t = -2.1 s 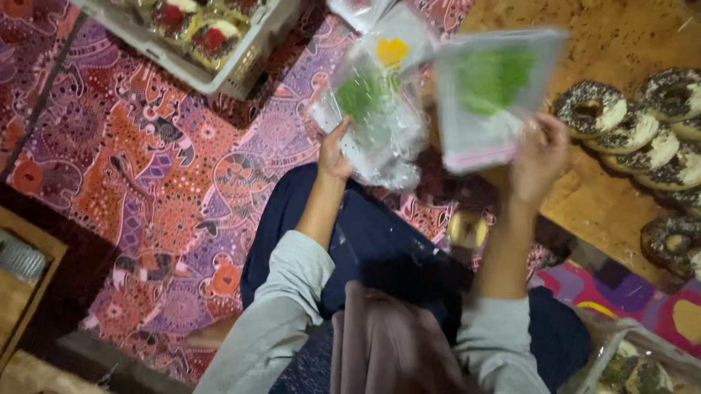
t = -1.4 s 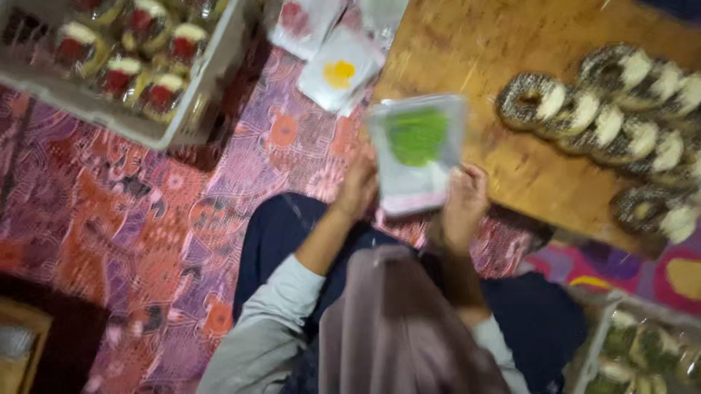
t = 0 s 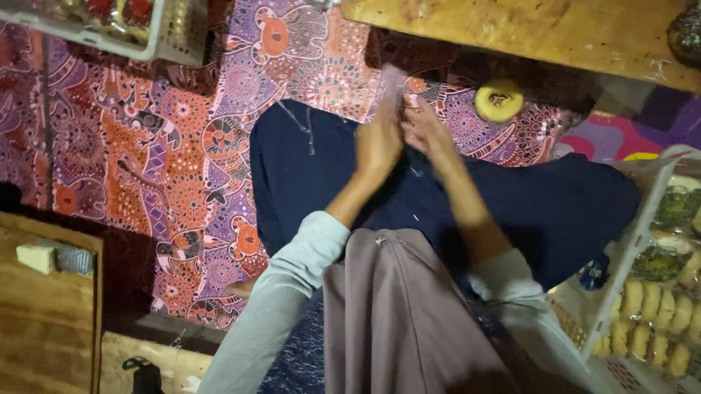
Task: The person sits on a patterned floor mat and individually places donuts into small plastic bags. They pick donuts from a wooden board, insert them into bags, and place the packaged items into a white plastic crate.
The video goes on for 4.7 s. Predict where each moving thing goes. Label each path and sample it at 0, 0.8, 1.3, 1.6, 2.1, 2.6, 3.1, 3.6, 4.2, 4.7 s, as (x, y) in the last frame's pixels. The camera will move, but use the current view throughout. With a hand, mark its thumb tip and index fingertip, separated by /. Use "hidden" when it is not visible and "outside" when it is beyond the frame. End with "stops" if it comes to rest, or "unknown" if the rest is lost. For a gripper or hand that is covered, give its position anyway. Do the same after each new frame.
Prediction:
stack of green-printed plastic bags: (392, 96) (415, 105) (408, 101) stops
chocolate sprinkle and cream donut: outside outside outside outside outside outside outside (390, 5) (333, 136) (323, 187)
clear bag with green print: hidden hidden (420, 93) (443, 78) outside outside outside outside (333, 137) (320, 186)
left hand: (391, 120)/(388, 96) (406, 95)/(409, 85) (414, 72)/(402, 46) (446, 78)/(445, 65) outside outside outside (423, 56)/(409, 47) (314, 131)/(319, 124) (312, 158)/(318, 152)
right hand: (421, 119)/(420, 106) (427, 108)/(437, 107) (429, 77)/(429, 67) (458, 77)/(464, 47) outside outside (423, 6)/outside (423, 37)/outside (344, 137)/(349, 119) (320, 171)/(308, 155)

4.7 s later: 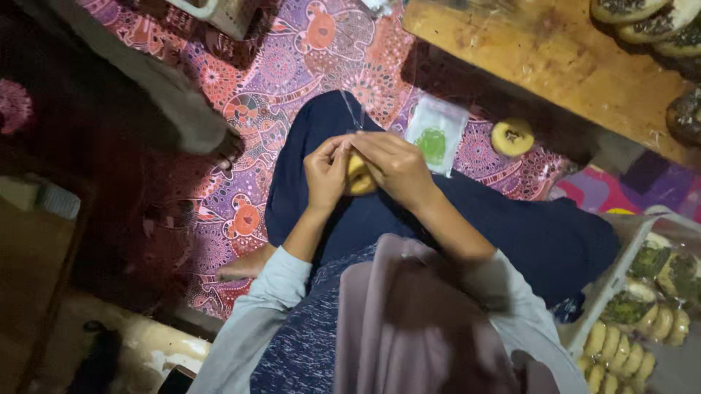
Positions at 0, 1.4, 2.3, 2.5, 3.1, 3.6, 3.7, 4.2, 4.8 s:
chocolate sprinkle and cream donut: (357, 173) (377, 138) (517, 124) stops
chocolate sprinkle and cream donut: hidden hidden hidden hidden outside outside outside outside (329, 147)
clear bag with green print: (357, 170) (377, 138) (517, 124) stops
clear bag with green print: hidden hidden (481, 95) (512, 86) outside outside outside outside (330, 136)
left hand: (349, 143)/(354, 140) (365, 146)/(362, 153) (452, 88)/(451, 55) (468, 75)/(473, 58) outside outside outside (521, 74)/(507, 44) (309, 118)/(319, 117)
right hand: (361, 155)/(355, 136) (405, 142)/(408, 139) (478, 95)/(480, 89) (499, 106)/(513, 84) outside (565, 33)/outside (536, 35)/outside (515, 43)/outside (350, 131)/(347, 126)

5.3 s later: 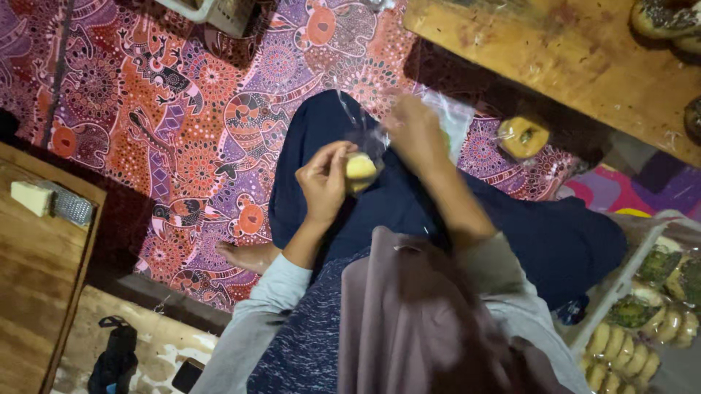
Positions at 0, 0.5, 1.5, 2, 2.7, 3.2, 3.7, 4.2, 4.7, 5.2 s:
chocolate sprinkle and cream donut: (360, 170) (367, 173) (470, 163) (494, 186) stops
chocolate sprinkle and cream donut: hidden hidden hidden hidden hidden hidden (669, 12) (550, 40) (525, 75) (391, 178)
clear bag with green print: (363, 162) (367, 170) (468, 162) (494, 186) stops
clear bag with green print: hidden hidden hidden hidden (381, 21) (522, 73) (534, 22) (568, 12) (540, 68) (400, 174)
left hand: (337, 149)/(343, 144) (322, 139)/(348, 142) (446, 144)/(442, 135) (451, 135)/(460, 129) (370, 16)/(374, 4) (494, 54)/(491, 38) (491, 6)/(517, 3) (519, 23)/(542, 13) (532, 124)/(537, 115) (368, 160)/(375, 157)
right hand: (390, 123)/(392, 99) (386, 148)/(368, 142) (489, 153)/(489, 146) (503, 128)/(526, 108) (475, 139)/(485, 116) (499, 120)/(501, 102) (639, 50)/outside (543, 62)/(613, 12) (529, 98)/(557, 62) (423, 172)/(417, 162)

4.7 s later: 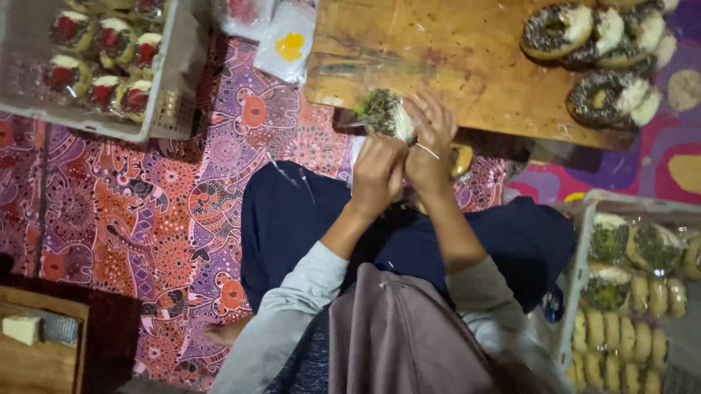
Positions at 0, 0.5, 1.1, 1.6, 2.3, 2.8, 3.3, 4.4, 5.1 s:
chocolate sprinkle and cream donut: (384, 116) (304, 231) (299, 243) (306, 240) (381, 211) (429, 225) stops
chocolate sprinkle and cream donut: (556, 31) hidden hidden hidden hidden hidden hidden (526, 69) (406, 113)
clear bag with green print: (378, 113) (305, 225) (301, 236) (306, 237) (381, 211) (429, 225) stops
clear bag with green print: hidden hidden hidden hidden hidden (389, 186) (378, 179) (395, 101) (401, 105)
left hand: (403, 153)/(402, 146) (281, 220)/(289, 215) (271, 234)/(277, 227) (265, 220)/(290, 214) (359, 214)/(353, 214) (377, 170)/(378, 165) (384, 180)/(367, 154) (367, 88)/(401, 85) (393, 125)/(413, 111)
right hand: (402, 130)/(405, 99) (324, 220)/(319, 212) (325, 204)/(317, 187) (318, 215)/(305, 213) (392, 187)/(396, 180) (411, 169)/(415, 159) (392, 172)/(394, 166) (515, 94)/(549, 38) (409, 147)/(435, 106)

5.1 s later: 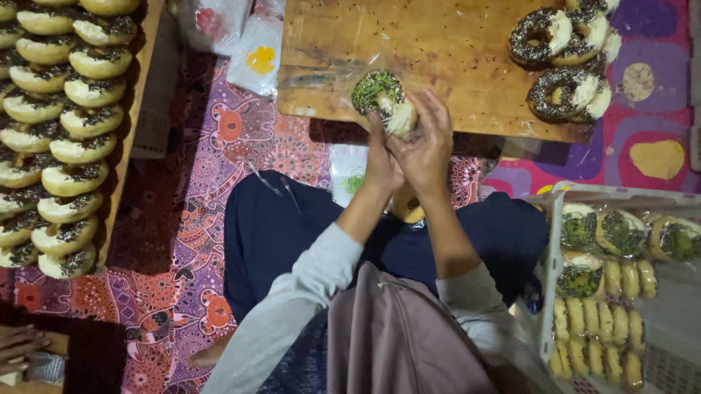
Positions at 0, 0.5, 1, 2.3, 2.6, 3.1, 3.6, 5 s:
chocolate sprinkle and cream donut: (435, 170) (435, 170) (435, 170) (435, 170) (435, 170) (444, 151) (446, 216) hidden
chocolate sprinkle and cream donut: (407, 205) (407, 205) (407, 205) (407, 205) (407, 205) (407, 205) (431, 234) hidden
chocolate sprinkle and cream donut: (383, 102) (304, 197) (268, 283) (248, 237) (304, 228) (439, 162) (437, 222) hidden
clear bag with green print: (435, 170) (435, 170) (435, 170) (435, 170) (435, 170) (444, 151) (446, 216) hidden
clear bag with green print: (407, 205) (407, 205) (407, 205) (407, 205) (407, 205) (407, 205) (431, 234) hidden
clear bag with green print: (378, 94) (301, 195) (268, 277) (248, 237) (304, 228) (439, 162) (437, 222) hidden
left hand: (371, 115)/(391, 100) (330, 236)/(323, 220) (251, 258)/(252, 249) (232, 264)/(239, 275) (288, 246)/(289, 254) (424, 140)/(421, 149) (384, 181)/(390, 191) (355, 180)/(353, 171)
right hand: (389, 137)/(411, 93) (327, 219)/(323, 179) (253, 277)/(245, 270) (276, 232)/(291, 239) (338, 221)/(339, 220) (439, 156)/(458, 142) (434, 233)/(450, 211) (500, 228)/(488, 217)

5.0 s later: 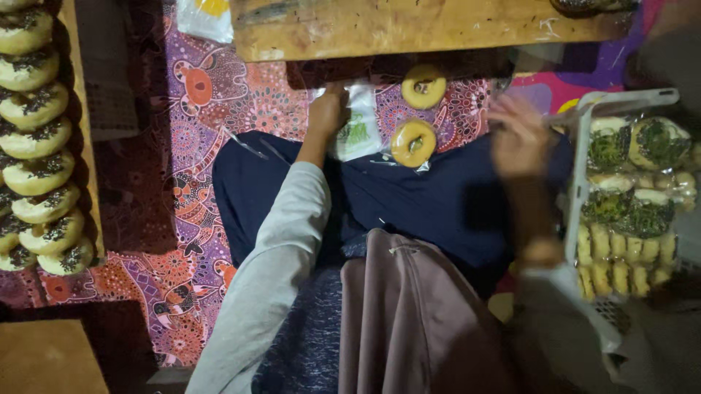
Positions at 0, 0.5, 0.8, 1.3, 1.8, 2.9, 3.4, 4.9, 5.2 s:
chocolate sprinkle and cream donut: hidden outside outside outside outside outside outside (252, 215) (269, 209)
clear bag with green print: hidden (357, 110) (356, 116) (364, 129) (364, 119) (439, 38) outside (279, 194) (279, 198)
left hand: (347, 110)/(343, 100) (358, 95)/(326, 62) (338, 82)/(343, 82) (321, 92)/(325, 96) (346, 104)/(332, 89) (430, 91)/(429, 83) outside (254, 182)/(258, 173) (256, 189)/(265, 185)
right hand: (506, 124)/(492, 112) (367, 105)/(368, 98) (366, 104)/(365, 78) (385, 80)/(391, 101) (379, 78)/(383, 105) (423, 77)/(444, 26) (561, 14)/outside (271, 197)/(271, 188) (280, 169)/(265, 146)

